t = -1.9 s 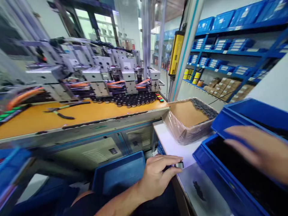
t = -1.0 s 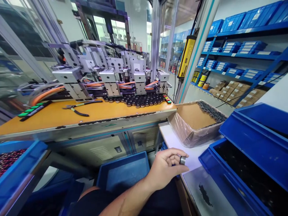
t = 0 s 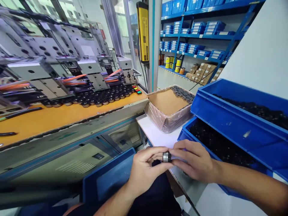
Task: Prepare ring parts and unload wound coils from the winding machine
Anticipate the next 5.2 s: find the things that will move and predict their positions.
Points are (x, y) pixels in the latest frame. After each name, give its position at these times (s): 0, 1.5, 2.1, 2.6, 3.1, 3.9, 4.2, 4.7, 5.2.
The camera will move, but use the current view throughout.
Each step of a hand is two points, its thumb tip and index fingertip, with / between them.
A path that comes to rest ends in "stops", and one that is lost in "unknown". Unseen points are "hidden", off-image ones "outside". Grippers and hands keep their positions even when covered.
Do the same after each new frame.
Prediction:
silver metal ring core: (166, 157) (169, 158) (149, 141) hidden hidden hidden hidden hidden hidden
silver metal ring core: hidden hidden hidden hidden hidden hidden (164, 125) (156, 158) (166, 162)
black plastic ring cap: (170, 157) (170, 154) (148, 139) hidden hidden hidden hidden hidden hidden
left hand: (174, 167)/(170, 150) (171, 169)/(169, 148) (145, 142)/(145, 138) (75, 103)/(72, 104) (141, 92)/(141, 88) (182, 98)/(181, 96) (167, 128)/(169, 121) (162, 167)/(161, 152) (173, 174)/(169, 154)
right hand: (176, 159)/(171, 153) (176, 161)/(170, 155) (177, 152)/(174, 139) unknown

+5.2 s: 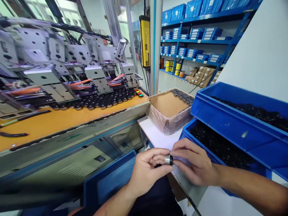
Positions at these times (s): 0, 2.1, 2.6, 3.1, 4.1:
silver metal ring core: (167, 160) (159, 164) (151, 160) (154, 153) (167, 160)
black plastic ring cap: (171, 160) (159, 160) (148, 160) (151, 153) (165, 160)
black plastic ring cap: hidden hidden hidden (203, 114) (171, 160)
left hand: (175, 171)/(171, 153) (162, 167)/(161, 159) (162, 168)/(157, 153) (160, 161)/(157, 146) (178, 171)/(173, 153)

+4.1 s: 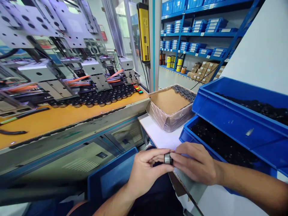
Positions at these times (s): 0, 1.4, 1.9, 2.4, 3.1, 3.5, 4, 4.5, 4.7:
silver metal ring core: hidden hidden hidden hidden hidden (160, 123) (154, 159) (164, 158) (167, 157)
black plastic ring cap: hidden hidden hidden hidden hidden hidden (165, 159) (170, 158) (171, 156)
left hand: (178, 171)/(173, 152) (171, 162)/(172, 153) (80, 109)/(81, 106) (157, 94)/(157, 90) (181, 94)/(179, 92) (164, 125)/(164, 119) (158, 167)/(157, 152) (169, 168)/(166, 152) (172, 167)/(170, 152)
right hand: (176, 162)/(172, 158) (174, 162)/(170, 153) (200, 136)/(198, 134) (206, 143)/(199, 146) (206, 143)/(199, 144) unknown

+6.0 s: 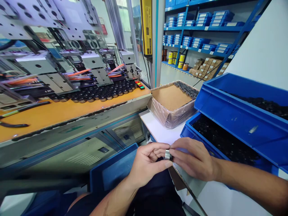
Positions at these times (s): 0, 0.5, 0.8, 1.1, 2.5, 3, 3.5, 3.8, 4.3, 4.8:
silver metal ring core: (167, 155) (167, 156) (167, 156) (167, 157) (158, 156) (150, 155) (156, 152) (162, 155) (161, 155) (167, 158)
black plastic ring cap: (171, 156) (171, 156) (171, 157) (171, 158) (157, 154) (148, 155) (153, 152) (160, 155) hidden hidden
left hand: (173, 166)/(170, 146) (173, 167)/(171, 148) (173, 167)/(170, 149) (174, 168)/(171, 149) (167, 166)/(162, 151) (145, 172)/(164, 142) (164, 162)/(162, 146) (171, 168)/(167, 149) (169, 166)/(164, 146) (173, 166)/(169, 149)

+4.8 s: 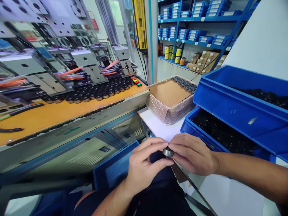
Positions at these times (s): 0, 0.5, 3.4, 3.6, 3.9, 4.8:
black and green cutting pliers: (6, 121) (6, 121) (6, 121) outside outside hidden
right hand: (174, 154)/(169, 149) (174, 153)/(167, 151) (11, 138)/(0, 118) outside outside unknown

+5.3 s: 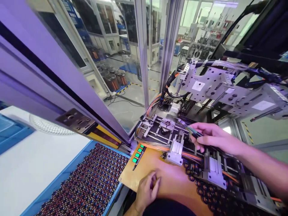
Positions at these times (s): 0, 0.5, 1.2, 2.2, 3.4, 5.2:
black and green cutting pliers: (193, 131) (180, 124) (180, 125) (221, 142) (255, 149) outside
left hand: (158, 179)/(159, 173) (155, 179)/(157, 186) (157, 178)/(158, 176) (159, 179)/(158, 172) (160, 179)/(159, 173) unknown
right hand: (195, 139)/(185, 132) (173, 126)/(177, 129) (172, 126)/(174, 129) (212, 142)/(216, 145) (244, 151)/(243, 154) outside

